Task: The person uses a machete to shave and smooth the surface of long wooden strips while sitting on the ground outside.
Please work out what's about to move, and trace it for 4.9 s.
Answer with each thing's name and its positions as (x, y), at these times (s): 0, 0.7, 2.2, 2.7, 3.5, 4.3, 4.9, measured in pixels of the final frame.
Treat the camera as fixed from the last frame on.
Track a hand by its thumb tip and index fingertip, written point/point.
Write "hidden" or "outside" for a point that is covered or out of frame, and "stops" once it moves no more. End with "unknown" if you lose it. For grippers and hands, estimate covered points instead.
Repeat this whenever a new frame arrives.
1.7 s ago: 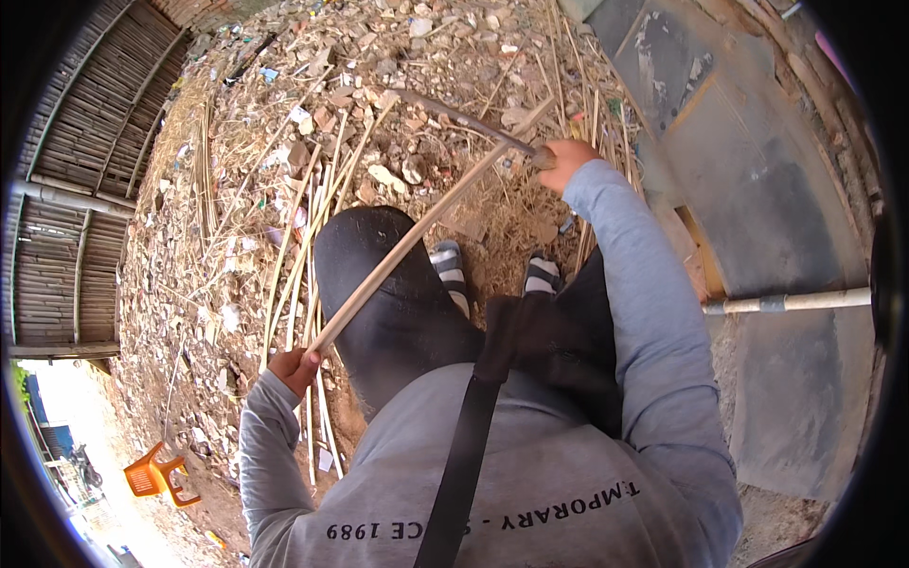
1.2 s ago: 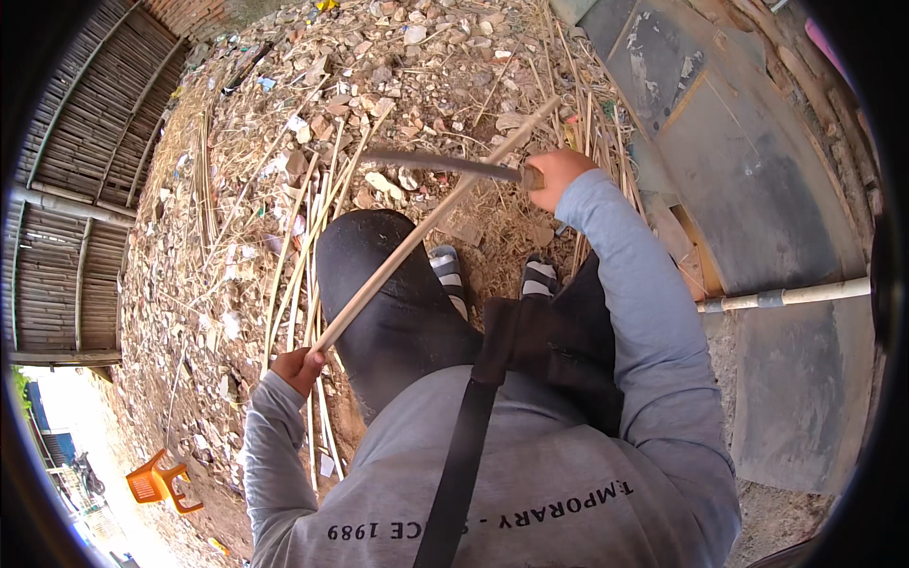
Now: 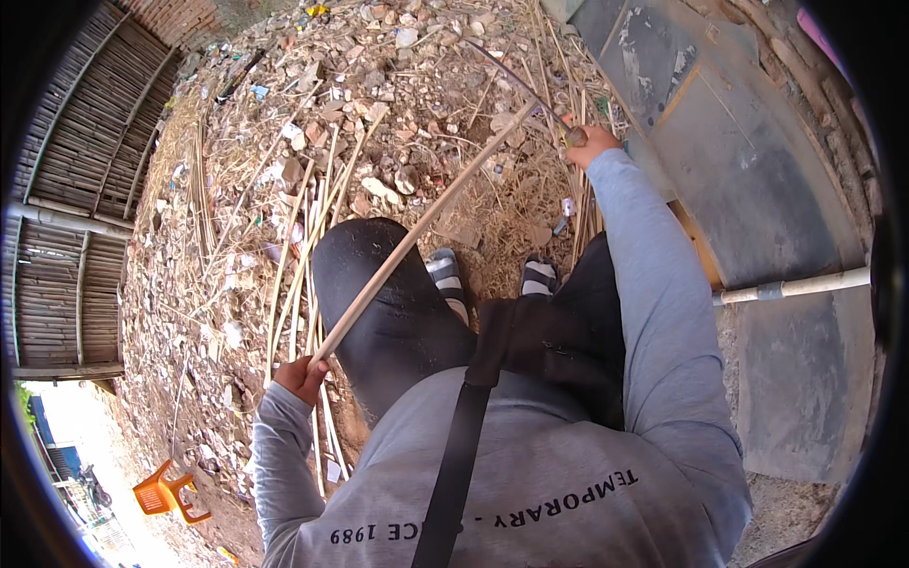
long wooden strip: (419, 230) (423, 217) (396, 259) (393, 263) (393, 267) (400, 253) (398, 251)
machete: (525, 89) (547, 86) (510, 124) (486, 139) (463, 145) (450, 151) (488, 137)
left hand: (325, 361)/(322, 370) (333, 371)/(327, 379) (338, 349)/(322, 362) (336, 351)/(318, 363) (335, 350)/(315, 361) (334, 348)/(317, 360) (332, 342)/(314, 354)
right hand: (567, 149)/(572, 137) (572, 143)/(585, 132) (539, 165)/(543, 153) (525, 177)/(528, 162) (525, 187)/(526, 172) (526, 189)/(524, 175) (530, 171)/(532, 165)

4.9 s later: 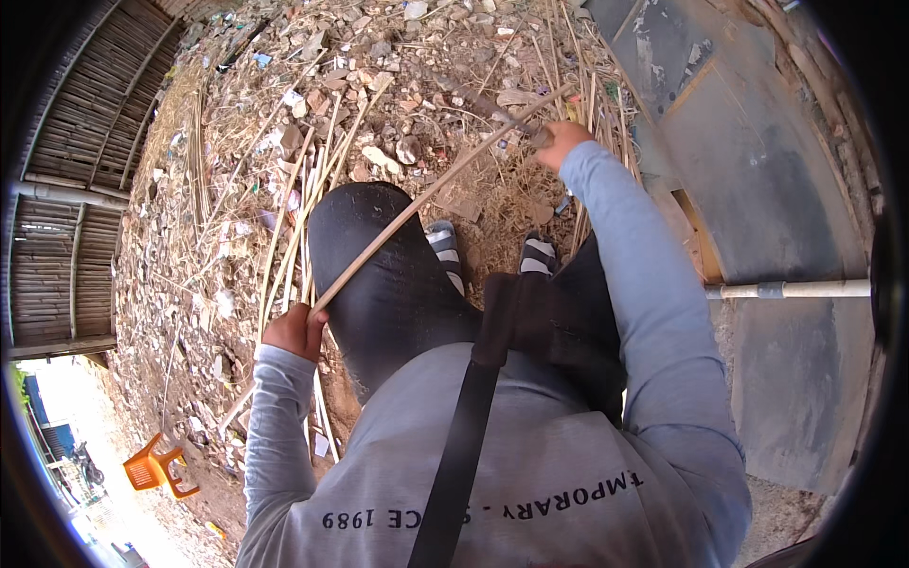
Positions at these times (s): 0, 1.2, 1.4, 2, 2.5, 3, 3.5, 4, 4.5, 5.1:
long wooden strip: (398, 223) (396, 227) (400, 223) (394, 223) (391, 224) (387, 230) (385, 226) (389, 231) (410, 186) (416, 179)
machete: (497, 114) (513, 118) (432, 153) (502, 98) (504, 108) (496, 114) (481, 115) (450, 130) (393, 183) (457, 102)
left hand: (324, 314)/(306, 326) (318, 314)/(304, 326) (319, 316)/(304, 327) (325, 317)/(312, 330) (324, 316)/(309, 331) (322, 318)/(306, 331) (326, 318)/(312, 333) (323, 316)/(307, 331) (318, 314)/(318, 343) (321, 307)/(316, 342)
right hand: (538, 151)/(540, 146) (530, 155)/(538, 148) (515, 179)/(518, 166) (529, 152)/(531, 144) (519, 160)/(523, 149) (520, 155)/(524, 146) (509, 166)/(509, 154) (512, 176)/(515, 161) (487, 191)/(488, 175) (505, 158)/(510, 149)

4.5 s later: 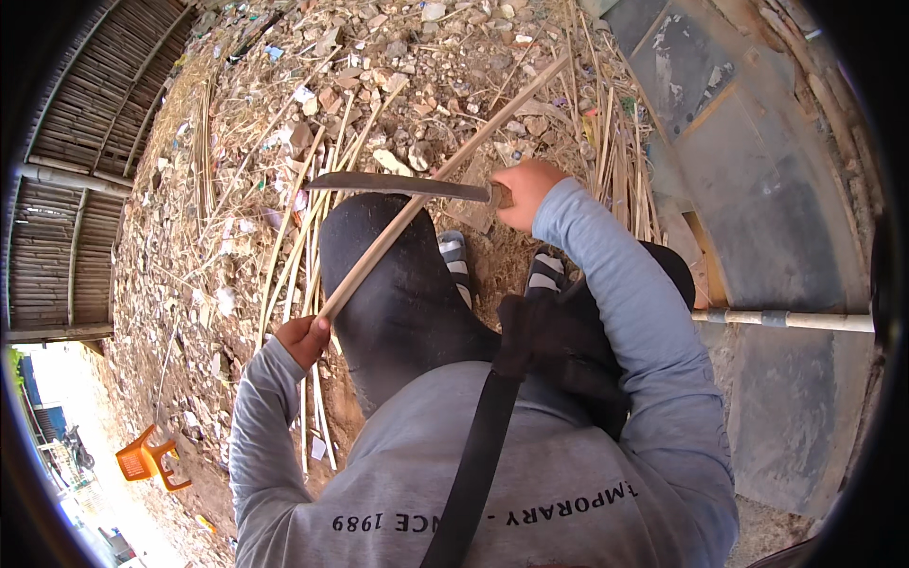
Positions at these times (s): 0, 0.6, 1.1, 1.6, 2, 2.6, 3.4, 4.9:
long wooden strip: (429, 190) (437, 185) (450, 196) (456, 197) (448, 184) (447, 184) (455, 173) (476, 178)
machete: (412, 186) (485, 108) (459, 156) (504, 117) (525, 93) (476, 132) (502, 112) (565, 53)
left hand: (328, 318)/(325, 346) (332, 312)/(324, 347) (320, 309)/(315, 345) (322, 303)/(317, 335) (328, 300)/(324, 332) (317, 310)/(315, 343) (319, 308)/(316, 336) (345, 305)/(347, 330)
right hand: (508, 202)/(510, 185) (530, 169)/(535, 161) (549, 186)/(548, 170) (564, 176)/(566, 165) (576, 157)/(581, 140) (568, 157)/(568, 143) (591, 149)/(593, 137) (547, 132)/(539, 131)

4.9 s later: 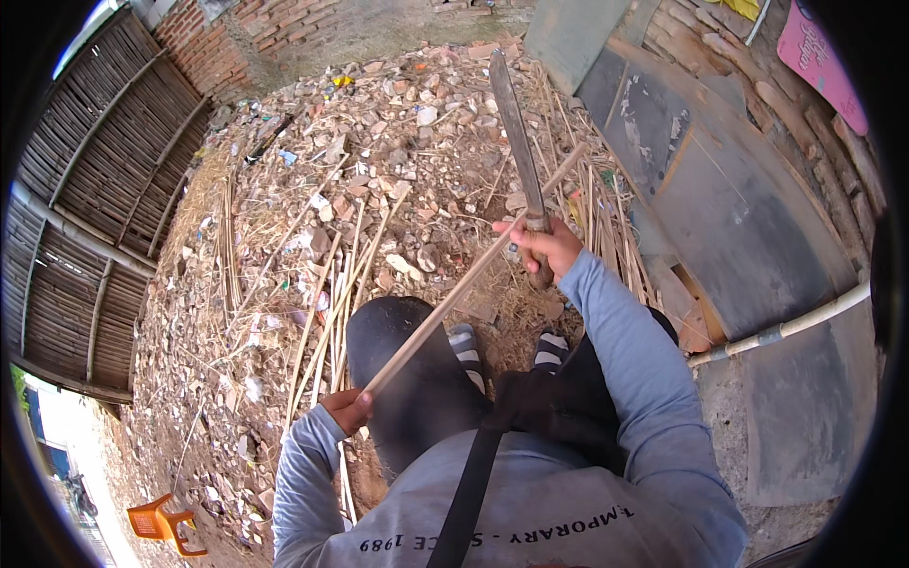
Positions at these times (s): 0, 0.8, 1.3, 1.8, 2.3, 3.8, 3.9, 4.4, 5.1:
long wooden strip: (466, 280) (465, 297) (447, 277) (450, 286) (447, 280) (444, 298) (440, 303) (442, 273) (453, 293)
machete: (523, 159) (569, 146) (429, 278) (428, 293) (428, 255) (507, 208) (489, 202) (499, 199) (423, 284)
left hand: (368, 393)/(371, 415) (340, 442)/(326, 440) (349, 428)/(341, 429) (355, 425)/(347, 427) (357, 423)/(348, 424) (350, 415)/(340, 416) (342, 418)/(333, 419) (365, 422)/(355, 431) (378, 417)/(358, 430)
right hand: (517, 233)/(512, 232) (548, 208)/(543, 207) (501, 295)/(509, 276) (499, 298)/(504, 287) (493, 286)/(497, 279) (527, 251)/(535, 237) (527, 251)/(537, 233) (524, 242)/(529, 219) (499, 290)/(501, 275)

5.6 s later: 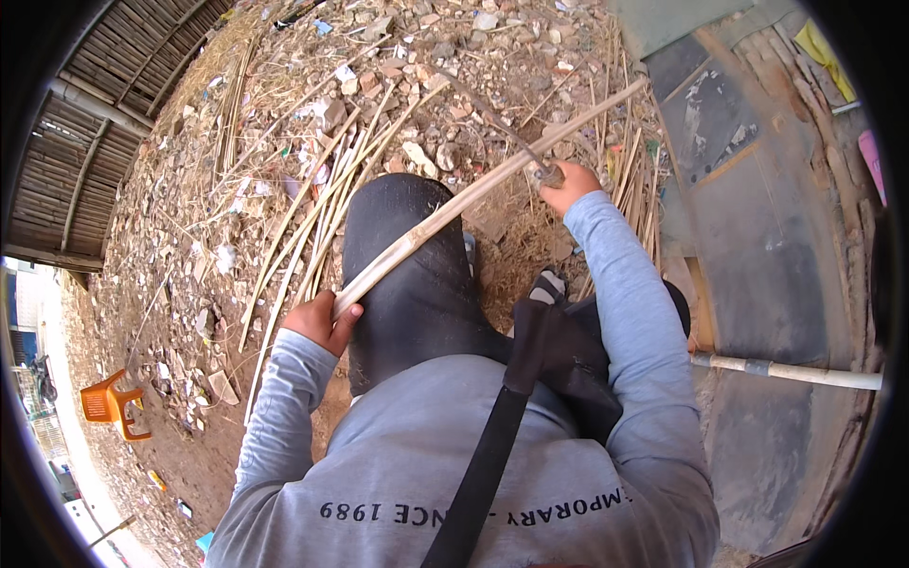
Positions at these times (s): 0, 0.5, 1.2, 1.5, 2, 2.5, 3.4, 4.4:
long wooden strip: (474, 192) (473, 192) (480, 188) (473, 194) (474, 186) (471, 198) (461, 204) (456, 189)
machete: (500, 124) (498, 126) (497, 156) (468, 158) (483, 156) (490, 161) (544, 138) (457, 163)
left hand: (359, 312)/(328, 318) (358, 314)/(327, 315) (358, 312)/(329, 312) (353, 315)/(325, 312) (356, 311)/(329, 310) (355, 305)/(326, 305) (351, 309)/(317, 306) (333, 307)/(320, 308)
right hand: (540, 194)/(544, 181) (537, 190)/(542, 178) (539, 203)/(541, 189) (536, 205)/(538, 186) (534, 207)/(539, 196) (539, 204)/(545, 194) (567, 184)/(572, 171) (528, 201)/(538, 183)

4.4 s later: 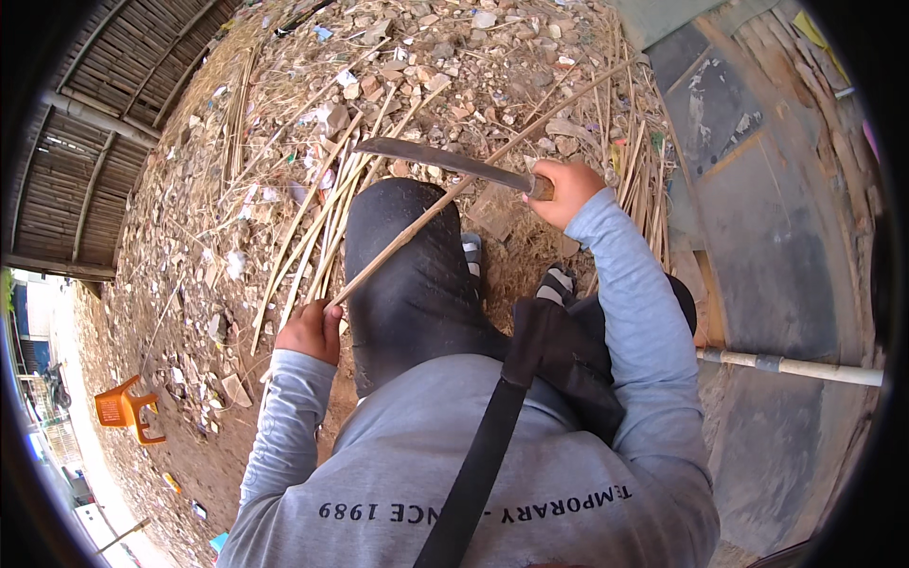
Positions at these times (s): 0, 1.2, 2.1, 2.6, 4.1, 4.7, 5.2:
long wooden strip: (457, 189) (457, 189) (456, 206) (456, 199) (453, 211) (451, 211) (479, 182)
machete: (457, 163) (501, 130) (459, 168) (516, 141) (480, 159) (537, 140) (529, 127)
right hand: (529, 200)/(539, 181) (540, 193)/(547, 177) (527, 210)/(531, 193) (538, 191)/(544, 182) (534, 207)/(540, 193) (558, 185)/(563, 172) (559, 177)/(575, 153)

